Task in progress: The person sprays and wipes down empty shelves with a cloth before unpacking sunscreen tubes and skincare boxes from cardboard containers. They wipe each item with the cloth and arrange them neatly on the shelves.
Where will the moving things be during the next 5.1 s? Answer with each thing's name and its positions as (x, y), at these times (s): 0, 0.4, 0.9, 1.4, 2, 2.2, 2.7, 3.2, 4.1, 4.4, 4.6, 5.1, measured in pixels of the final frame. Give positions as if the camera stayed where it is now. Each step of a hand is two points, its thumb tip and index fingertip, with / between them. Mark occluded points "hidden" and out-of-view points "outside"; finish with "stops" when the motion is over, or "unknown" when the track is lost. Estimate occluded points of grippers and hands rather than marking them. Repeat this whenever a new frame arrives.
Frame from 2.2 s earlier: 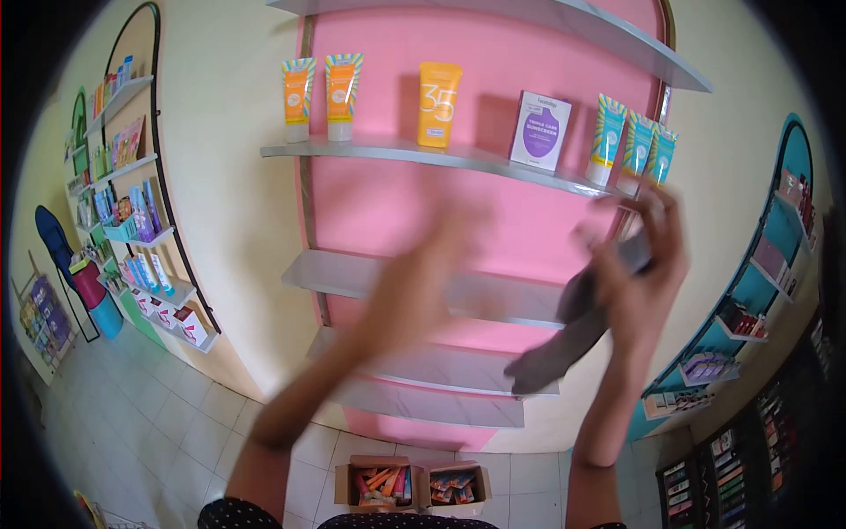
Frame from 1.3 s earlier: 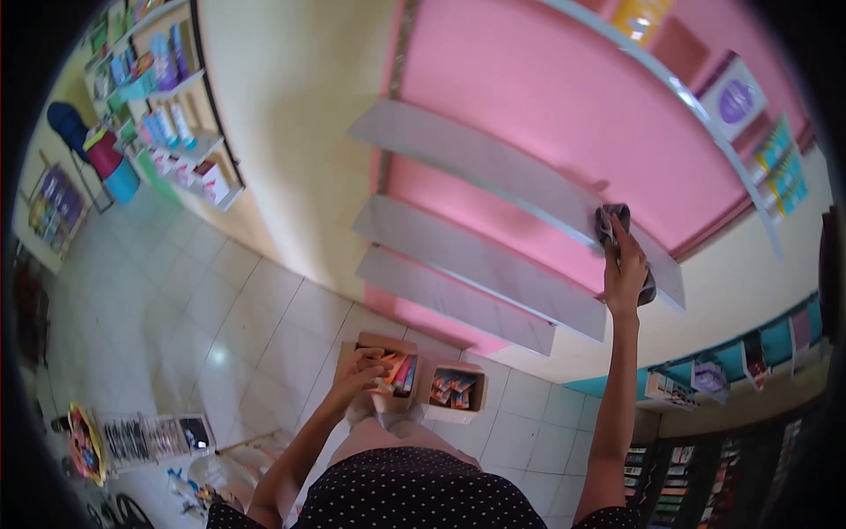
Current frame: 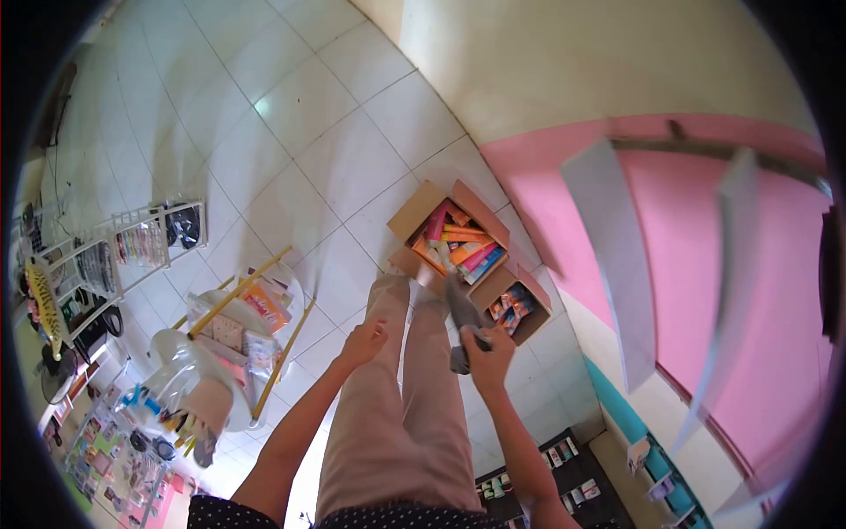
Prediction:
gray cloth: (464, 317) (452, 270) (450, 260) (452, 258) (468, 313) (472, 368) (567, 518) outside hidden hidden hidden hidden
orange tube with yellow cap: hidden hidden hidden hidden (480, 274) (493, 330) (585, 506) outside hidden hidden hidden hidden
orange tube with yellow cap: hidden hidden hidden hidden (464, 276) (469, 323) outside outside hidden hidden hidden hidden
orange tube with yellow cap: hidden hidden hidden hidden (456, 281) (452, 325) (510, 507) outside outside outside outside outside
left hand: (385, 332)/(383, 319) (433, 238)/(436, 227) (451, 219)/(453, 215) (455, 223)/(458, 214) (471, 290)/(461, 271) (472, 348)/(470, 327) (542, 525)/(547, 493) outside unknown
right hand: (464, 333)/(476, 333) (456, 249)/(454, 252) (459, 219)/(462, 229) (466, 225)/(464, 226) (474, 286)/(474, 288) (484, 335)/(478, 338) (591, 496)/(583, 468) outside unknown

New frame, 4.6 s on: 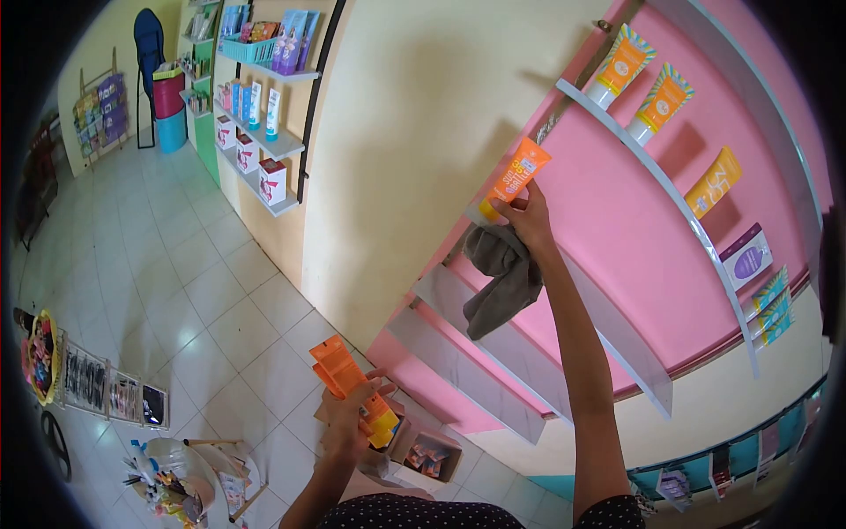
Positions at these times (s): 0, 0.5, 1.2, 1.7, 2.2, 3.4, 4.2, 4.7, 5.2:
gray cloth: (501, 275) (506, 274) (484, 384) (521, 438) (565, 362) (524, 269) (542, 394) (524, 387) (532, 411)
orange tube with yellow cap: (352, 382) (361, 383) (462, 381) (517, 384) (604, 285) (530, 167) (540, 173) stops
orange tube with yellow cap: (338, 391) (346, 387) (449, 380) (497, 379) (479, 361) (358, 373) (486, 387) (518, 389) (548, 356)
left hand: (375, 384)/(365, 370) (375, 375)/(375, 379) (443, 379)/(463, 379) (521, 383)/(510, 375) (504, 363)/(491, 342) (381, 357)/(365, 347) (467, 350)/(495, 357) (508, 369)/(523, 375) (549, 323)/(554, 332)
right hand: (493, 199)/(511, 173) (517, 212)/(533, 200) (475, 420)/(476, 397) (512, 415)/(516, 406) (568, 304)/(575, 287) (501, 206)/(514, 193) (574, 379)/(567, 349) (515, 421)/(515, 407) (516, 401)/(516, 380)

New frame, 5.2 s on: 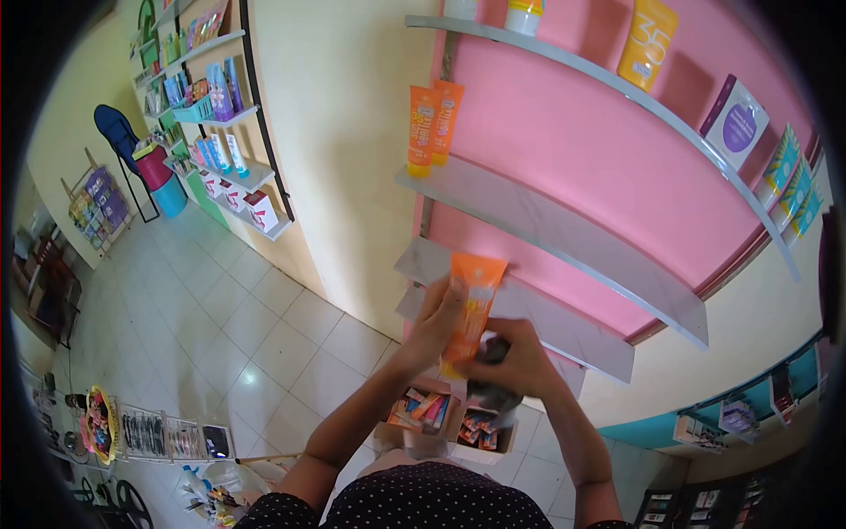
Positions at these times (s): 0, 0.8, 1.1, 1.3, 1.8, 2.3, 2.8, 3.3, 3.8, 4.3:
gray cloth: (492, 373) (499, 239) (498, 248) (479, 291) (442, 456) (422, 430) (413, 451) (420, 438) (428, 433) (408, 435)
orange tube with yellow cap: (471, 308) (461, 140) (463, 140) (455, 141) stops
large orange tube with white label: hidden hidden hidden hidden (413, 398) (422, 403) (376, 424) (370, 423) (373, 422) (360, 405)
left hand: (455, 270)/(494, 277) (387, 193)/(375, 174) (380, 212)/(366, 194) (351, 283)/(338, 271) (410, 476)/(405, 472) (412, 461)/(409, 458) (390, 447)/(392, 447) (382, 446)/(386, 449) (389, 444)/(387, 447) (388, 426)/(382, 423)
right hand: (465, 364)/(469, 339) (451, 181)/(459, 168) (454, 180)/(469, 163) (489, 246)/(499, 230) (427, 451)/(430, 449) (418, 408)/(423, 414) (399, 450)/(395, 448) (409, 429)/(413, 423) (413, 431)/(416, 426) (394, 433)/(398, 421)

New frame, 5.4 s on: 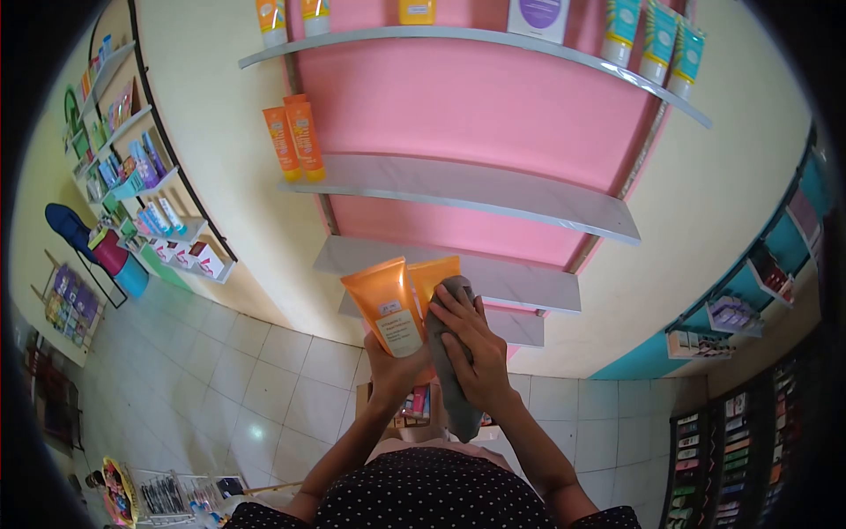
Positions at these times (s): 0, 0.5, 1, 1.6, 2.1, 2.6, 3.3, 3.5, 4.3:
gray cloth: (455, 354) (552, 412) (603, 383) (643, 268) (644, 270) (641, 272) (518, 376) (436, 431) (422, 406)
large orange tube with white label: (390, 315) (510, 294) (631, 160) (634, 161) (632, 167) (632, 167) (629, 174) (629, 174) hidden
large orange tube with white label: (435, 291) (553, 318) (645, 307) (652, 186) (648, 184) (647, 185) (642, 183) (642, 183) hidden
left hand: (432, 339)/(416, 319) (531, 327)/(524, 304) (644, 166)/(636, 165) (634, 187)/(634, 167) (622, 202)/(630, 175) (616, 204)/(624, 180) (443, 312)/(446, 282) (398, 403)/(392, 388) (389, 411)/(381, 417)
right hand: (448, 338)/(439, 305) (532, 374)/(537, 344) (604, 342)/(611, 320) (635, 219)/(635, 202) (632, 219)/(633, 200) (630, 220)/(632, 201) (502, 351)/(505, 351) (423, 422)/(432, 423) (407, 396)/(407, 390)

